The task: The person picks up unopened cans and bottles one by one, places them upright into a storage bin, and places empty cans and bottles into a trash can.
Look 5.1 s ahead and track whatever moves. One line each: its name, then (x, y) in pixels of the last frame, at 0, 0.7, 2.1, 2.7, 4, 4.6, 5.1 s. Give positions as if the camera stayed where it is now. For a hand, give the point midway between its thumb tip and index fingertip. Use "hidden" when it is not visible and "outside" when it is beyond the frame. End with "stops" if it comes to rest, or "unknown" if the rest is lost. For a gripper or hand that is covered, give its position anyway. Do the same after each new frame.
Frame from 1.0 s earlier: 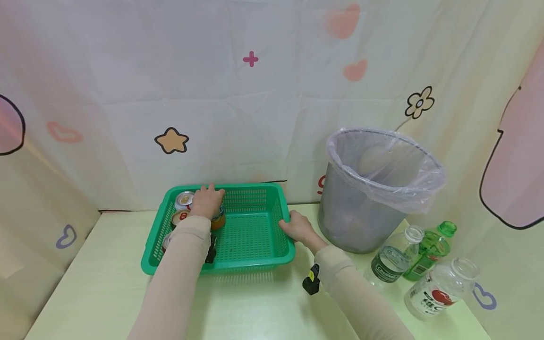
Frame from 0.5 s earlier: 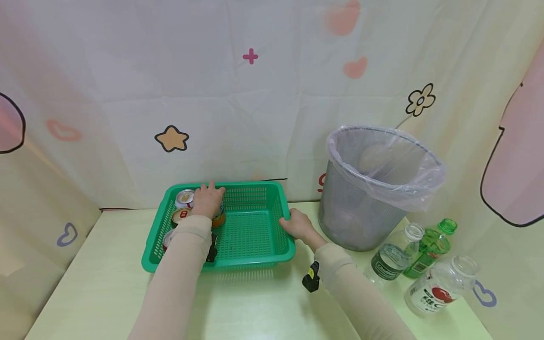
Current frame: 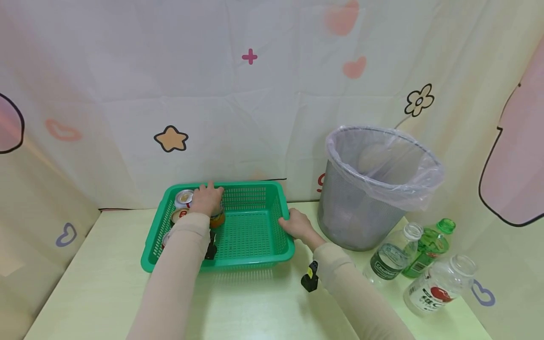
left hand: (226, 197) (229, 196) (244, 207) (252, 215) (290, 219) (312, 201) (323, 183)
right hand: (284, 215) (283, 215) (287, 212) (288, 215) (316, 241) (334, 244) (353, 246)

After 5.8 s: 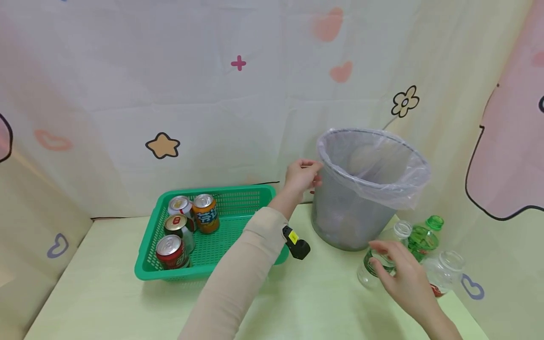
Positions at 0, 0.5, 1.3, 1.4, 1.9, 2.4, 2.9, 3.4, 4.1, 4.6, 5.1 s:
right hand: (366, 248) (384, 239) (396, 226) (396, 226) (397, 224) (395, 225) (394, 227) (390, 232) (391, 235) (388, 237) (383, 236)

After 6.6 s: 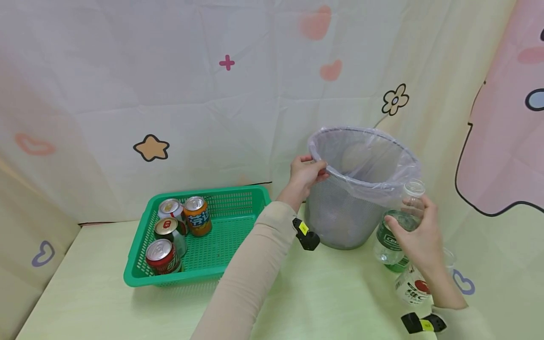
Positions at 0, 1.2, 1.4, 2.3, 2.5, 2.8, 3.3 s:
clear water bottle with dark green label: (397, 226) (429, 189) (434, 180) (441, 140) (439, 135) (435, 130) (426, 119)
right hand: (392, 204) (421, 169) (424, 159) (428, 119) (425, 114) (420, 110) (410, 100)

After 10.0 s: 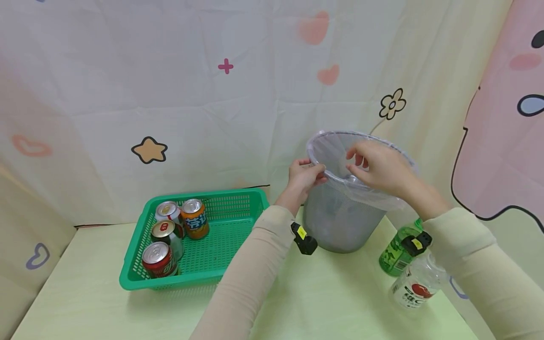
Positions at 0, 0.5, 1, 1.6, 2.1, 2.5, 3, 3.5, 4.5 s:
right hand: (346, 164) (350, 174) (358, 184) (378, 190) (397, 196) (407, 202) (421, 215) (436, 231) (431, 249)

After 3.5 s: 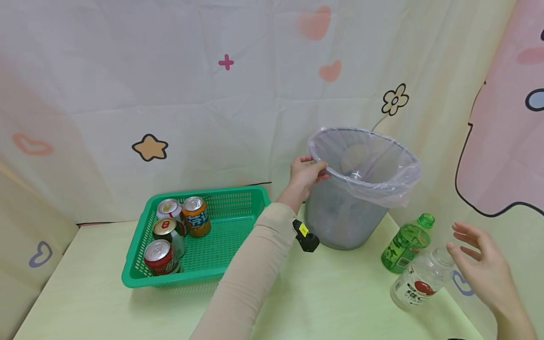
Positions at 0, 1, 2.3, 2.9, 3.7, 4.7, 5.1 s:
clear bottle with white and red label: (422, 280) (422, 280) (421, 280) (421, 279) (425, 278) (442, 260) (450, 249)
right hand: (440, 229) (434, 247) (426, 257) (422, 259) (425, 257) (438, 242) (445, 231)

